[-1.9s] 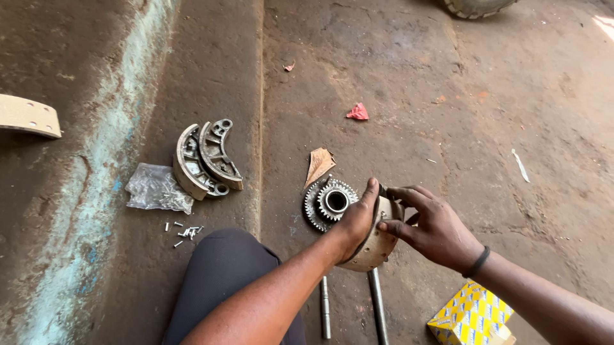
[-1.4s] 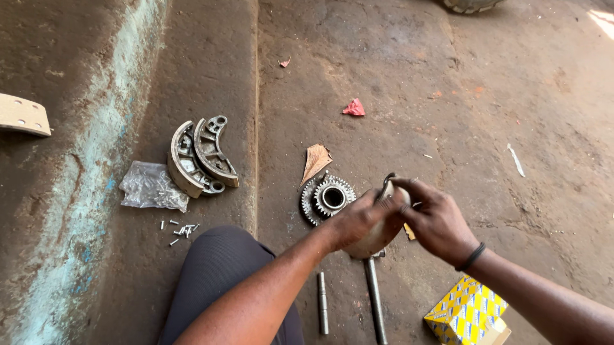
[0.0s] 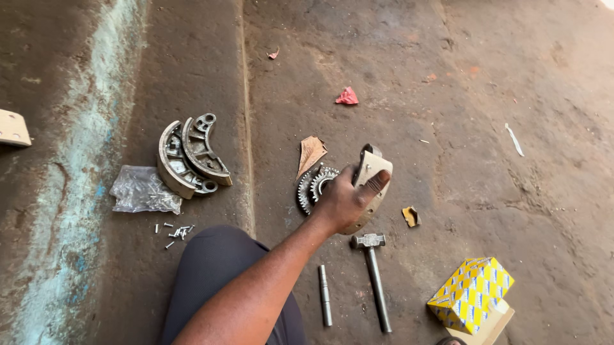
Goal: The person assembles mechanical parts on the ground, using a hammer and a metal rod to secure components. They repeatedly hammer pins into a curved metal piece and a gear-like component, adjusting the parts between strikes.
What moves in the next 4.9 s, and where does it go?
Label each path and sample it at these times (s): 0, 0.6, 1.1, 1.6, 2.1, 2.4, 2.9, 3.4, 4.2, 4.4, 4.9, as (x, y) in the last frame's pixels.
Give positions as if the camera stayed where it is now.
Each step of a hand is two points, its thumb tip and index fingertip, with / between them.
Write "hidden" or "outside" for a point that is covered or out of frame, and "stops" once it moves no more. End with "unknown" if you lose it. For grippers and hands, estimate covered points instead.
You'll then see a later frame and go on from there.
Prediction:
curved brake shoe with tan lining: (369, 189) (357, 180) (356, 182) (348, 184) (353, 195) (354, 198) (349, 202) (354, 198) (355, 197) (351, 190) (337, 173)
steel punch rod: (324, 295) (324, 295) (337, 280) (463, 157) (392, 185) (386, 178) (376, 199) (411, 171) (398, 179) (412, 181) (379, 186)
left hand: (385, 178)/(371, 183) (362, 162)/(359, 159) (349, 163)/(358, 166) (327, 145)/(357, 150) (333, 152)/(366, 164) (336, 149)/(375, 164) (330, 147)/(370, 169) (328, 152)/(365, 163) (333, 149)/(368, 166) (326, 151)/(355, 164) (309, 146)/(327, 147)
right hand: (413, 336)/(397, 334) (357, 282)/(366, 278) (334, 286)/(339, 286) (432, 157)/(451, 146) (369, 183)/(377, 174) (365, 178)/(378, 169) (359, 189)/(371, 183) (384, 175)/(401, 166) (373, 176)/(386, 173) (403, 178)/(400, 178) (383, 184)/(369, 185)

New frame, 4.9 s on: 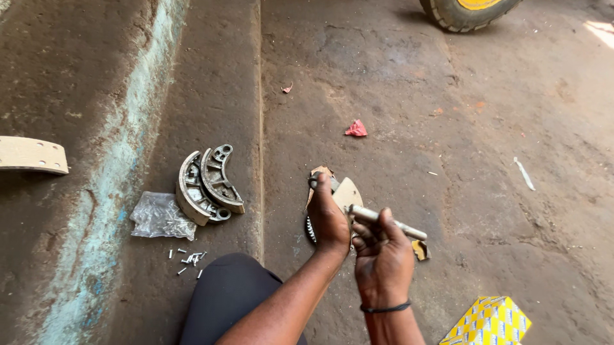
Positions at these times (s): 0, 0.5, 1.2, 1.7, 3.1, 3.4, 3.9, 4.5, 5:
curved brake shoe with tan lining: (346, 203) (338, 200) (338, 197) (332, 193) (349, 231) (349, 230) (349, 225) (354, 225) (358, 223)
steel punch rod: (388, 222) (401, 225) (388, 226) (391, 226) (386, 224) (385, 225) (482, 262) (506, 271) (442, 220)
left hand: (319, 177)/(336, 177) (311, 177)/(329, 173) (319, 176)/(329, 176) (312, 175)/(321, 172) (327, 176)/(357, 193) (325, 180)/(356, 193) (326, 176)/(350, 190) (333, 179)/(359, 188) (331, 175)/(360, 192)
right hand: (391, 215)/(378, 216) (404, 216)/(388, 215) (391, 213)/(376, 213) (393, 214)/(370, 210) (362, 219)/(375, 207) (361, 221)/(375, 208) (392, 228)/(420, 216) (419, 227)/(440, 217) (433, 213)/(426, 212)

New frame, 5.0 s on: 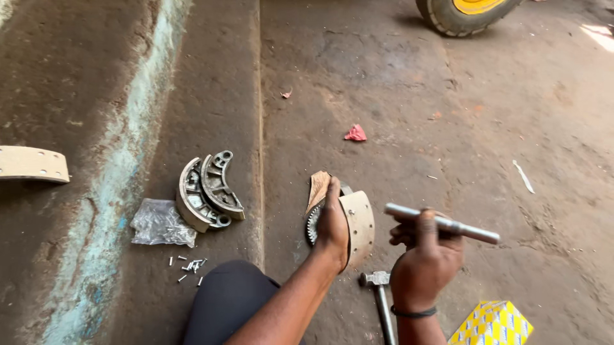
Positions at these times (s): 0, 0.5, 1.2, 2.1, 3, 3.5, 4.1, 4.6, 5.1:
curved brake shoe with tan lining: (358, 228) (350, 216) (358, 225) (363, 227) (360, 225) (366, 229) (364, 230) (362, 218) (360, 219)
steel punch rod: (442, 224) (432, 226) (402, 221) (423, 228) (432, 227) (484, 261) (411, 222) (406, 220) (407, 229)
left hand: (331, 180)/(360, 197) (314, 177)/(326, 174) (328, 182)/(361, 195) (328, 186)/(362, 201) (320, 186)/(355, 185) (332, 186)/(369, 190) (339, 190)/(377, 206) (331, 175)/(366, 211) (328, 174)/(361, 205)
right hand: (433, 217)/(426, 217) (434, 216)/(412, 216) (382, 213)/(388, 208) (410, 219)/(407, 220) (408, 220)/(412, 218) (409, 215)/(418, 207) (401, 218)/(396, 217) (405, 211)/(388, 218) (400, 212)/(390, 213)

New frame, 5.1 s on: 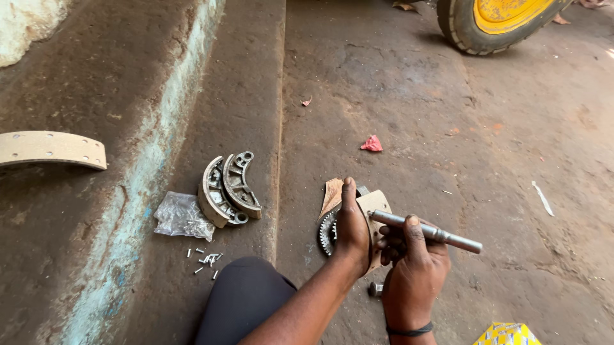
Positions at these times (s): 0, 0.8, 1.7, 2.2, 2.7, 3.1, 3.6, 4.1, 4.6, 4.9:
curved brake shoe with tan lining: (374, 226) (374, 232) (365, 234) (371, 227) (368, 239) (367, 241) (360, 256) (364, 237) stops
steel punch rod: (426, 231) (454, 236) (411, 235) (523, 247) (378, 297) (383, 325) stops
left hand: (345, 180)/(376, 212) (344, 186)/(380, 201) (336, 189)/(370, 206) (333, 184)/(360, 186) (340, 188)/(355, 204) (376, 210)/(368, 217) (371, 224)/(353, 236) (345, 217)/(374, 225) (359, 200)/(351, 229) (350, 197)/(355, 212)
right hand: (415, 220)/(405, 222) (430, 217)/(427, 218) (392, 224)/(393, 221) (523, 250)/(510, 246) (362, 288)/(376, 294) (382, 244)/(387, 247) (364, 243)/(374, 228) (317, 254)/(315, 245) (329, 296)/(337, 264) (371, 329)/(371, 292)

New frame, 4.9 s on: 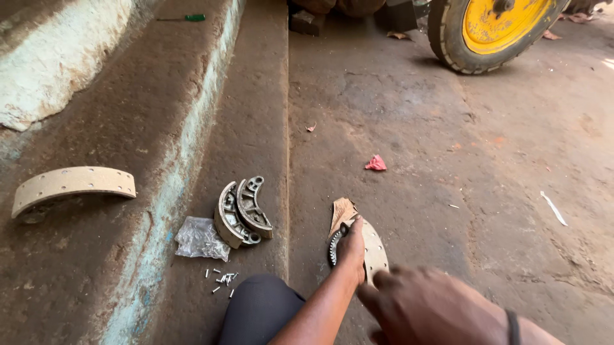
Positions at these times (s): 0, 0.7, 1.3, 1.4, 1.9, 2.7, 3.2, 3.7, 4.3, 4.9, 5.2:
curved brake shoe with tan lining: (373, 251) (370, 257) (367, 246) (366, 248) (370, 255) (370, 247) (367, 246) (356, 238) (366, 240) stops
steel punch rod: (398, 341) (398, 341) (398, 341) (398, 341) (398, 341) (397, 343) (394, 299) (466, 232) (424, 239) (438, 230) (419, 241)
left hand: (358, 214)/(364, 229) (356, 215)/(369, 224) (347, 205)/(372, 211) (347, 208)/(371, 213) (367, 224)/(379, 225) (356, 209)/(364, 208) (345, 204)/(365, 208) (329, 205)/(350, 205) (338, 210)/(354, 210) (351, 210)/(358, 220) (343, 210)/(355, 222)
right hand: (383, 341)/(381, 304) outside outside outside outside/(465, 344) (399, 331)/(400, 340) (388, 302)/(388, 308) (463, 230)/(449, 229) (422, 238)/(410, 240) (432, 228)/(425, 234) (418, 237)/(409, 243)

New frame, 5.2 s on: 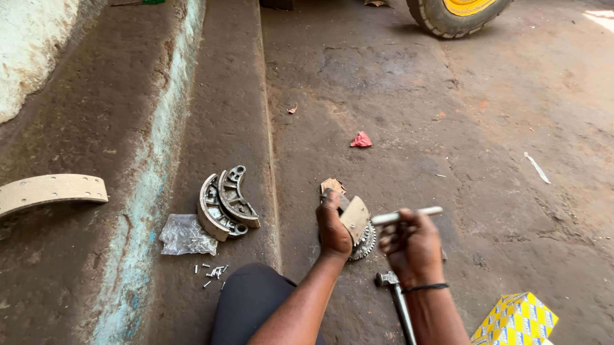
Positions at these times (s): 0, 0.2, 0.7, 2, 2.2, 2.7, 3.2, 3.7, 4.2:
curved brake shoe with tan lining: (353, 218) (350, 216) (344, 213) (357, 245) (354, 245) (358, 243) (367, 237) (364, 235) (363, 233)
steel punch rod: (407, 215) (454, 211) (412, 224) (391, 219) (383, 224) (464, 217) (469, 213) (491, 220) (460, 227)
left hand: (329, 192)/(343, 203) (326, 192)/(343, 194) (312, 188)/(331, 181) (328, 201)/(361, 205) (331, 199)/(362, 202) (331, 198)/(361, 200) (338, 193)/(367, 194) (332, 196)/(363, 196) (327, 195)/(361, 193)
right hand: (406, 211)/(398, 218) (455, 206)/(447, 209) (416, 217)/(401, 218) (372, 218)/(380, 205) (367, 219)/(374, 207) (432, 206)/(439, 199) (445, 208)/(439, 211) (472, 210)/(466, 208) (449, 217)/(439, 218)

